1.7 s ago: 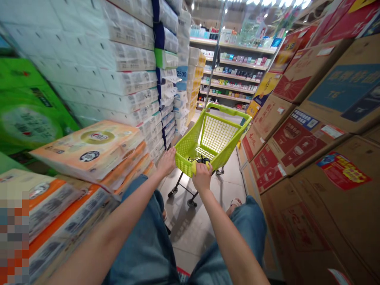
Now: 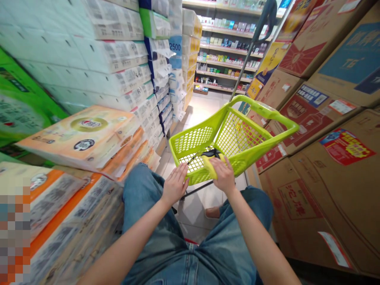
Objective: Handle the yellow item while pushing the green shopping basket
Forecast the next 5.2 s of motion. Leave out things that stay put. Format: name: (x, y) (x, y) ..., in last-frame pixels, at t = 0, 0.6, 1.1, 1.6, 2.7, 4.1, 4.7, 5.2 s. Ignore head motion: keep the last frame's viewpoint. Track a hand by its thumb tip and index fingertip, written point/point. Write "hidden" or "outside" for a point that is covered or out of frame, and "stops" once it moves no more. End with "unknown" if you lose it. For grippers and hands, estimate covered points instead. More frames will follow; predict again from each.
yellow and black cloth: (211, 161) (199, 162) (221, 154) (234, 147) (205, 158) (213, 156) (230, 151) (222, 155)
left hand: (187, 179)/(190, 165) (192, 178)/(191, 162) (194, 178)/(193, 162) (193, 176)/(192, 160) (195, 177)/(192, 161) stops
right hand: (215, 173)/(208, 162) (197, 181)/(192, 167) (217, 168)/(216, 154) (233, 160)/(229, 148) (202, 176)/(197, 162) (211, 171)/(206, 158) (226, 164)/(223, 151) (226, 167)/(219, 155)

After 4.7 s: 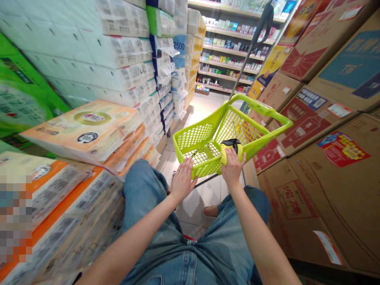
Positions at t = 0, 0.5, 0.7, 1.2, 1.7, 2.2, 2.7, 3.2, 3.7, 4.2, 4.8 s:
yellow and black cloth: (230, 149) (223, 153) (234, 149) (226, 152) (202, 161) (225, 153) (234, 149) (205, 160) (211, 157) (236, 148) (234, 149)
right hand: (226, 161)/(224, 149) (226, 165)/(220, 153) (231, 162)/(228, 150) (228, 165)/(223, 153) (200, 178)/(193, 166) (222, 167)/(220, 154) (233, 162)/(230, 150) (208, 175)/(201, 163) (208, 174)/(204, 160) (232, 163)/(230, 150) (233, 164)/(229, 152)

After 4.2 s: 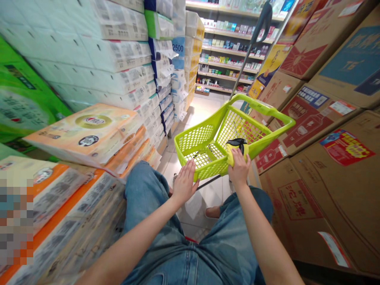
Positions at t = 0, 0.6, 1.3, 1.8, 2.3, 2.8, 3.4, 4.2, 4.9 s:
yellow and black cloth: (236, 148) (234, 149) (234, 149) (211, 159) (202, 163) (217, 157) (231, 152) (202, 162) (203, 162)
right hand: (232, 164)/(230, 150) (233, 165)/(229, 152) (235, 165)/(230, 151) (218, 174)/(209, 161) (200, 181)/(192, 168) (215, 173)/(210, 158) (227, 169)/(223, 153) (204, 178)/(197, 165) (203, 180)/(197, 166)

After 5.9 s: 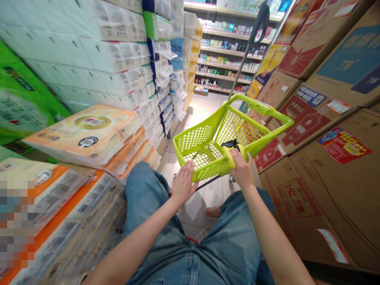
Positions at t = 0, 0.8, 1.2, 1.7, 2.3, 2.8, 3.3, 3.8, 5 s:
lime green shopping cart: (223, 140) (224, 140) (224, 140) (224, 141) (222, 141) (223, 140) (223, 134) (223, 128) (219, 133)
yellow and black cloth: (230, 150) (235, 149) (204, 162) (213, 160) (231, 152) (230, 150) (222, 141) (218, 134) (217, 142)
left hand: (197, 179)/(195, 162) (199, 179)/(195, 163) (197, 180)/(194, 163) (199, 181)/(196, 164) (198, 181)/(196, 164) (196, 177)/(193, 161) (190, 162)/(186, 147) (189, 152)/(184, 138) (185, 163)/(181, 148)
right hand: (233, 165)/(227, 151) (233, 165)/(228, 151) (209, 180)/(200, 167) (211, 178)/(206, 163) (235, 168)/(229, 153) (232, 167)/(226, 152) (221, 155)/(218, 143) (216, 145)/(213, 135) (216, 157)/(212, 143)

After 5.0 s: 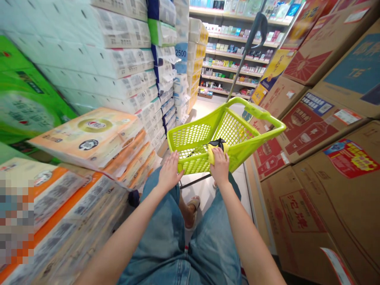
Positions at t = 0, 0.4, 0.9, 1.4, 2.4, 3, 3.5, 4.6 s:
lime green shopping cart: (218, 139) (215, 144) (213, 145) stops
yellow and black cloth: (216, 149) (220, 156) (204, 162) (208, 161) (199, 164) (222, 152) (193, 167) (221, 152)
left hand: (183, 169)/(180, 153) (184, 182)/(183, 164) (182, 186)/(181, 168) stops
right hand: (214, 164)/(211, 149) (217, 172)/(213, 157) (207, 177)/(199, 165) (205, 177)/(200, 164) (196, 181)/(191, 168) (223, 167)/(219, 156) (197, 185)/(188, 173) (224, 169)/(217, 157)

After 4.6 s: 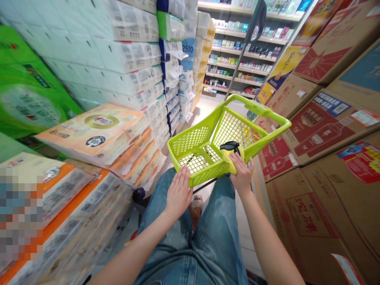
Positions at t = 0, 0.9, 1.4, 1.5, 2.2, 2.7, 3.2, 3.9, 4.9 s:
yellow and black cloth: (230, 152) (231, 151) (199, 168) (211, 162) (199, 168) (229, 155) (207, 164) (199, 168) (211, 161)
right hand: (232, 170)/(226, 157) (232, 169)/(227, 156) (202, 187)/(194, 175) (217, 179)/(208, 166) (200, 188)/(192, 175) (227, 173)/(223, 158) (213, 183)/(204, 169) (197, 189)/(190, 175) (216, 178)/(208, 166)

